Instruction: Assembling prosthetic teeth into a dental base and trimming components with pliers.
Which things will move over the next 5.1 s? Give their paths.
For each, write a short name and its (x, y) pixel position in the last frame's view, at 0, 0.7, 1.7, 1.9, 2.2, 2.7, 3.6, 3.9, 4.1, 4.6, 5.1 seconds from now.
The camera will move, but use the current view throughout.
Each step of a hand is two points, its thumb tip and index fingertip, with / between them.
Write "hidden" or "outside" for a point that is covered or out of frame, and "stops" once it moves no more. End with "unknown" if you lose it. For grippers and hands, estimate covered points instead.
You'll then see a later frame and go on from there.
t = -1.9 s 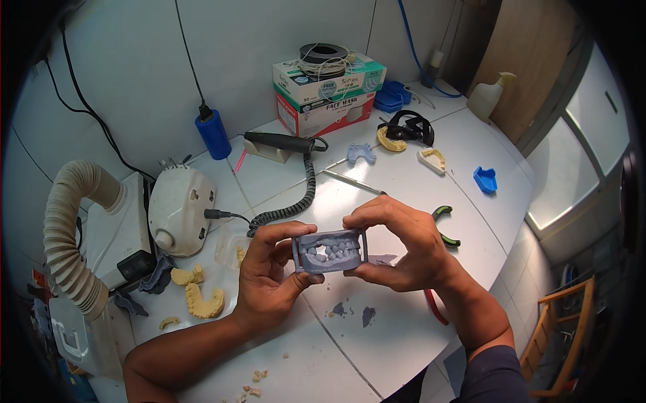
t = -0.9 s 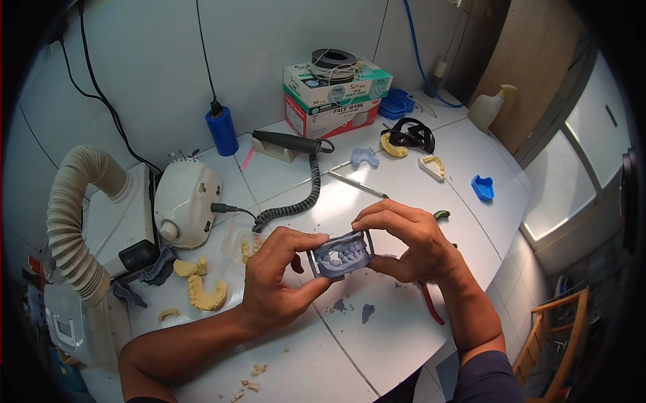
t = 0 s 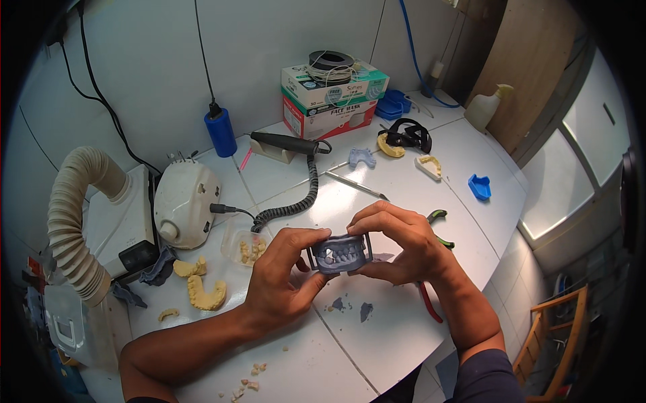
gray dental model: (339, 254) (332, 251) (322, 254) (319, 256) (318, 257) (320, 259) (331, 249) (332, 249) (332, 255) (338, 263) (330, 256)
left hand: (324, 275)/(326, 235) (331, 278)/(317, 240) (333, 275)/(312, 250) (332, 276)/(311, 252) (331, 277)/(309, 254) (330, 277)/(313, 254) (322, 268)/(319, 234) (319, 267)/(317, 232) (320, 271)/(320, 234) (320, 281)/(322, 252) (334, 281)/(323, 237)
right hand: (355, 266)/(354, 234) (342, 278)/(338, 226) (344, 267)/(341, 255) (342, 267)/(341, 260) (341, 267)/(341, 262) (343, 266)/(339, 260) (373, 248)/(347, 215) (337, 276)/(331, 232) (331, 283)/(325, 238) (340, 285)/(335, 246) (352, 271)/(336, 237)

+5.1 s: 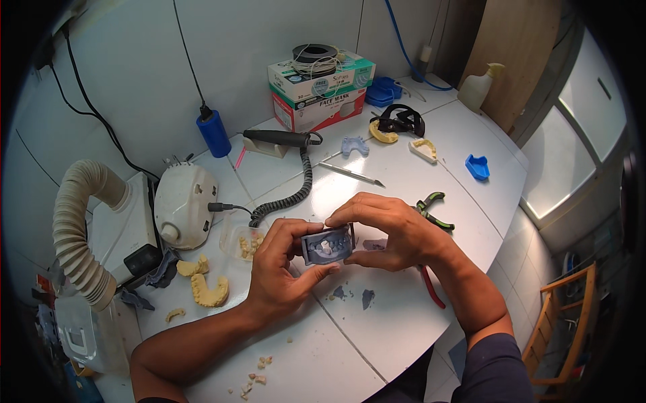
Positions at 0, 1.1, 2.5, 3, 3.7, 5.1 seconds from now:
gray dental model: (328, 246) (331, 247) (351, 189) (223, 303) (193, 328) (186, 333)
left hand: (334, 270)/(319, 227) (336, 270)/(324, 228) (322, 208)/(332, 165) (215, 318)/(217, 273) (200, 338)/(185, 303) (311, 303)/(312, 299)
right hand: (352, 259)/(332, 225) (355, 268)/(332, 230) (379, 179)/(360, 140) (357, 189)/(349, 157) (350, 197)/(344, 168) (386, 151)/(377, 139)

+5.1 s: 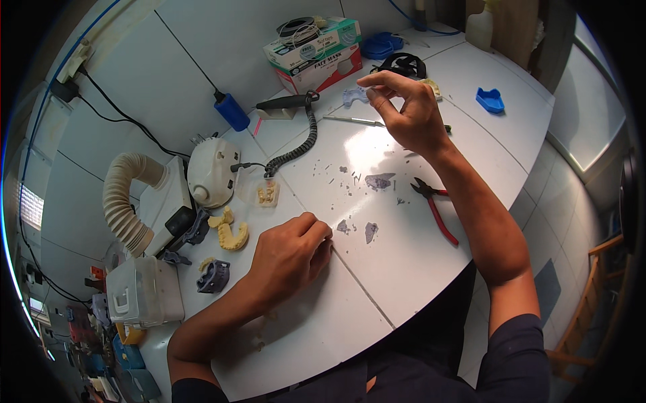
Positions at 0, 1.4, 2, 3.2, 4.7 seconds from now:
red-handled cutters: (433, 203) (496, 171) (483, 137) stops
blue dental base mold: (490, 100) (490, 100) (491, 100) (406, 117) (307, 151)
green-and-black pliers: (447, 129) (447, 129) (447, 129) (406, 107) (422, 114)
gray resin scraps: (368, 199) (368, 199) (368, 199) (368, 199) (377, 215)
left hand: (325, 244)/(323, 239) (350, 374)/(360, 365) (352, 372)/(361, 363) unknown
right hand: (373, 92)/(362, 84) (497, 188)/(501, 171) (500, 115)/(498, 104) (413, 122)/(424, 120) (325, 159)/(324, 147)

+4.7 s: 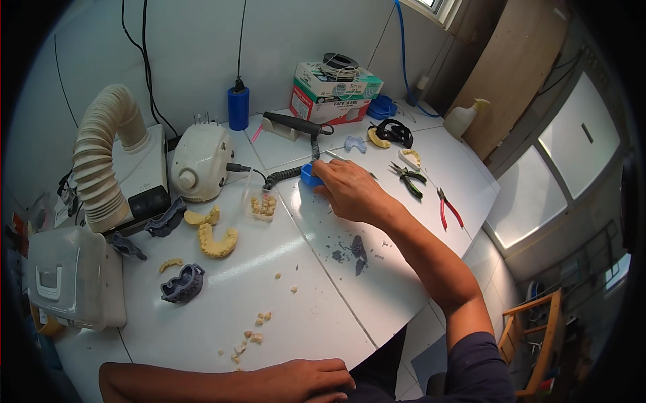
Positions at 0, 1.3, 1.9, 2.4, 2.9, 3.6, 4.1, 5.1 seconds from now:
blue dental base mold: (311, 176) (316, 232) (323, 170) (364, 240) (312, 257) (317, 224) (385, 246) (424, 201)
gray resin scraps: (355, 251) (357, 260) (363, 259) (356, 268) (342, 272) (342, 272) (380, 276) (386, 270)
right hand: (317, 189)/(319, 178) (337, 239)/(330, 238) (335, 177)/(332, 170) (375, 251)/(368, 247) (326, 257)/(318, 264) (338, 224)/(321, 227) (396, 254)/(393, 253) (423, 209)/(428, 205)

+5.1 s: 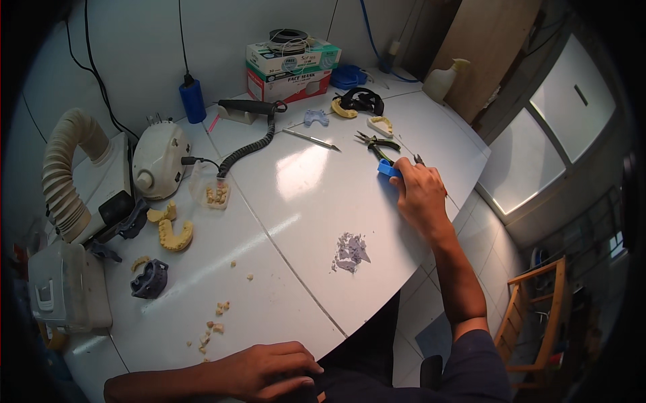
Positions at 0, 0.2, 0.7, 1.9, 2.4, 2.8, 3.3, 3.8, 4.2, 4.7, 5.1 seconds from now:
blue dental base mold: (389, 170) (366, 207) (401, 224) (401, 214) (400, 212) (358, 212) (331, 256) (355, 214) (344, 214) (339, 269) (380, 231)
gray resin scraps: (350, 252) (350, 252) (350, 252) (350, 252) (350, 252) (350, 252) (365, 245) (378, 238) (374, 236) (388, 219) (395, 253)
left hand: (308, 380)/(314, 372) (305, 382)/(312, 374) (306, 387)/(315, 378) (323, 372)/(347, 338) (341, 360)/(338, 301) (326, 390)/(344, 368) (324, 386)/(351, 367) (328, 387)/(351, 366) (320, 381)/(344, 365) (325, 388)/(342, 366) (323, 387)/(341, 367)
right hand: (392, 180)/(397, 175) (367, 219)/(373, 213) (402, 240)/(409, 233) (400, 231)/(408, 222) (400, 229)/(407, 220) (363, 239)/(374, 216) (350, 254)/(349, 265) (370, 222)/(361, 228) (364, 217)/(348, 228) (365, 263)/(359, 278) (395, 232)/(393, 244)

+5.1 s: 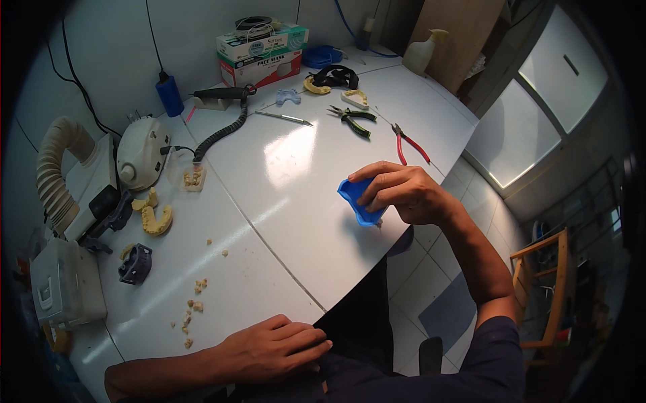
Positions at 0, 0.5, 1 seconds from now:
blue dental base mold: (361, 201) (378, 172) (406, 154)
gray resin scraps: (378, 223) (365, 200) (365, 200)
left hand: (313, 368)/(330, 346) (295, 360)/(320, 351) (260, 373)/(245, 356)
right hand: (379, 202)/(375, 213) (391, 172)/(378, 175) (410, 162)/(404, 154)

